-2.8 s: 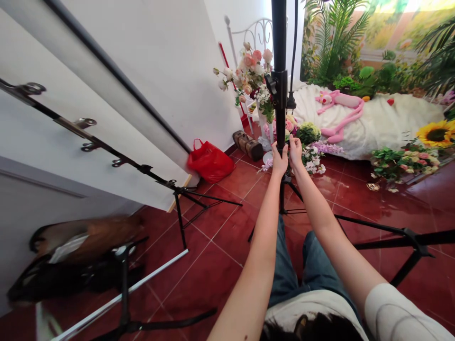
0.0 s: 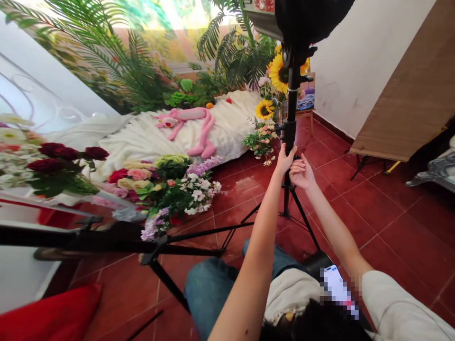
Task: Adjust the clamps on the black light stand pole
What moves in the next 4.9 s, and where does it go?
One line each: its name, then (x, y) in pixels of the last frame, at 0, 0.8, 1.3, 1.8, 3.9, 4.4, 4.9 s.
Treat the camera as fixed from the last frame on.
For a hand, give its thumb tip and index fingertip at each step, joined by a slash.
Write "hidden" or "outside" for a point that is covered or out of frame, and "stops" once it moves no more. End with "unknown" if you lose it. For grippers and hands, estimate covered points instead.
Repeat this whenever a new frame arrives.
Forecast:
black light stand with studio strobe head: (289, 133) (285, 133) (286, 135) (288, 131) (290, 121) stops
left hand: (295, 146)/(293, 144) (298, 147)/(294, 146) (297, 146)/(293, 147) (297, 150)/(292, 144) (286, 140)/(291, 143) (290, 142)/(292, 144) (289, 143)/(292, 145)
right hand: (298, 154)/(300, 164) (295, 154)/(295, 168) (302, 164)/(297, 157) (278, 145)/(283, 140) (278, 105)/(284, 101) (282, 100)/(287, 96) (295, 153)/(297, 165)

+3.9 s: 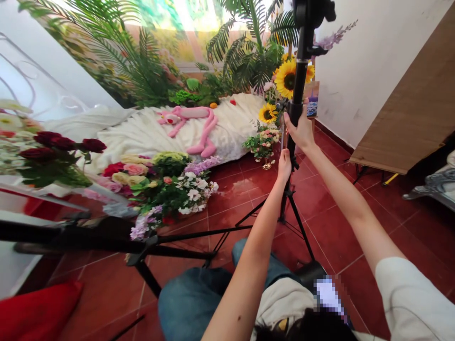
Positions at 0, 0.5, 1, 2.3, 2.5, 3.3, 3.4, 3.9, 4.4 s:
black light stand with studio strobe head: (294, 128) (292, 128) (291, 129) (292, 131) (291, 131) (292, 130) (293, 131) (286, 129) (164, 243)
left hand: (288, 145)/(292, 149) (291, 148)/(293, 150) (290, 149)/(293, 151) (290, 150)/(292, 155) (290, 150)/(292, 156) (288, 154)/(290, 157) (284, 162)/(285, 166) (180, 228)/(181, 229) outside
right hand: (282, 112)/(288, 108) (287, 107)/(292, 103) (296, 159)/(297, 172) (278, 156)/(283, 161) (284, 162)/(288, 164) (293, 164)/(293, 173) (295, 162)/(293, 175) (294, 155)/(292, 170) (304, 156)/(298, 165)

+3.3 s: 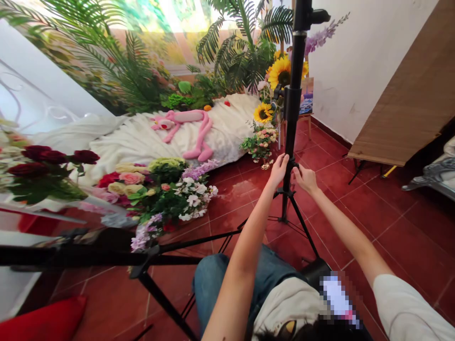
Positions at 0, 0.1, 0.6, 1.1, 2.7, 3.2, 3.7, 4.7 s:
black light stand with dome reflector lamp: (57, 256) (57, 256) (57, 256) (57, 256) outside outside outside outside
black light stand with studio strobe head: (291, 131) (291, 131) (287, 129) (250, 202) stops
left hand: (287, 154)/(289, 157) (283, 163)/(284, 166) (182, 236)/(183, 236) outside (37, 238)/(50, 238) (34, 236)/(48, 236) (38, 234)/(48, 235) (73, 231)/(59, 237)
right hand: (293, 164)/(293, 173) (295, 162)/(293, 174) (294, 155)/(292, 170) (303, 155)/(298, 165) (57, 240)/(84, 239) (41, 234)/(69, 236) (27, 247)/(60, 240) outside

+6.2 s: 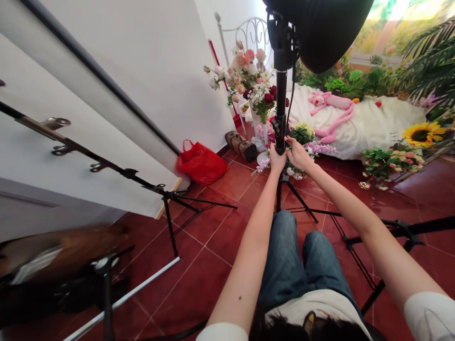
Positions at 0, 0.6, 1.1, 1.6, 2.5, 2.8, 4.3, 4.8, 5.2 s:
black light stand with dome reflector lamp: (280, 128) (280, 131) (281, 130) (296, 153) stops
black light stand with studio strobe head: (435, 226) (435, 226) (435, 226) (435, 226) outside outside outside outside outside
left hand: (287, 150)/(280, 147) (287, 151)/(281, 148) (289, 150)/(280, 147) (362, 173)/(348, 167) outside outside outside unknown
right hand: (287, 150)/(283, 140) (282, 154)/(281, 143) (369, 227)/(366, 216) (454, 255)/(447, 250) outside outside outside outside outside

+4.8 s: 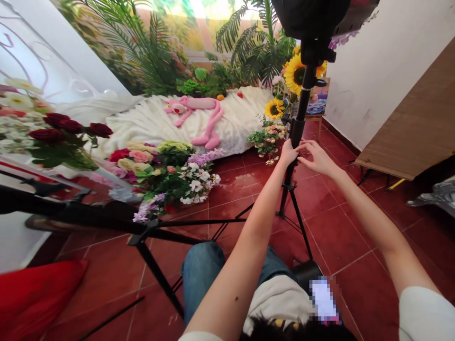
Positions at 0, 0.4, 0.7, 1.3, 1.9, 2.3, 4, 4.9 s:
black light stand with dome reflector lamp: (75, 214) (75, 214) (75, 214) (75, 214) (75, 214) (75, 214) hidden (4, 189)
black light stand with studio strobe head: (296, 131) (296, 132) (296, 131) (297, 131) (297, 131) (299, 134) (186, 230) (186, 230)
right hand: (298, 158)/(297, 151) (295, 167)/(304, 164) (292, 160)/(301, 170) (301, 153)/(299, 167) (302, 154)/(299, 166) (301, 153)/(302, 166) (173, 190)/(190, 194) (58, 198)/(75, 200)

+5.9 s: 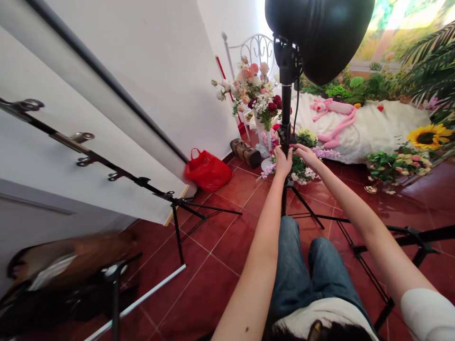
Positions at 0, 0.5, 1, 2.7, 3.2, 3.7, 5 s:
black light stand with dome reflector lamp: (285, 133) (284, 128) (284, 118) (285, 119) (285, 119) (285, 119) (287, 128)
left hand: (292, 147)/(285, 147) (289, 151)/(284, 147) (289, 147)/(285, 146) (290, 147)/(286, 146) (289, 147)/(285, 147) (290, 147)/(285, 147) outside
right hand: (290, 149)/(290, 149) (278, 142)/(284, 136) (280, 117)/(281, 110) (291, 143)/(289, 146) unknown

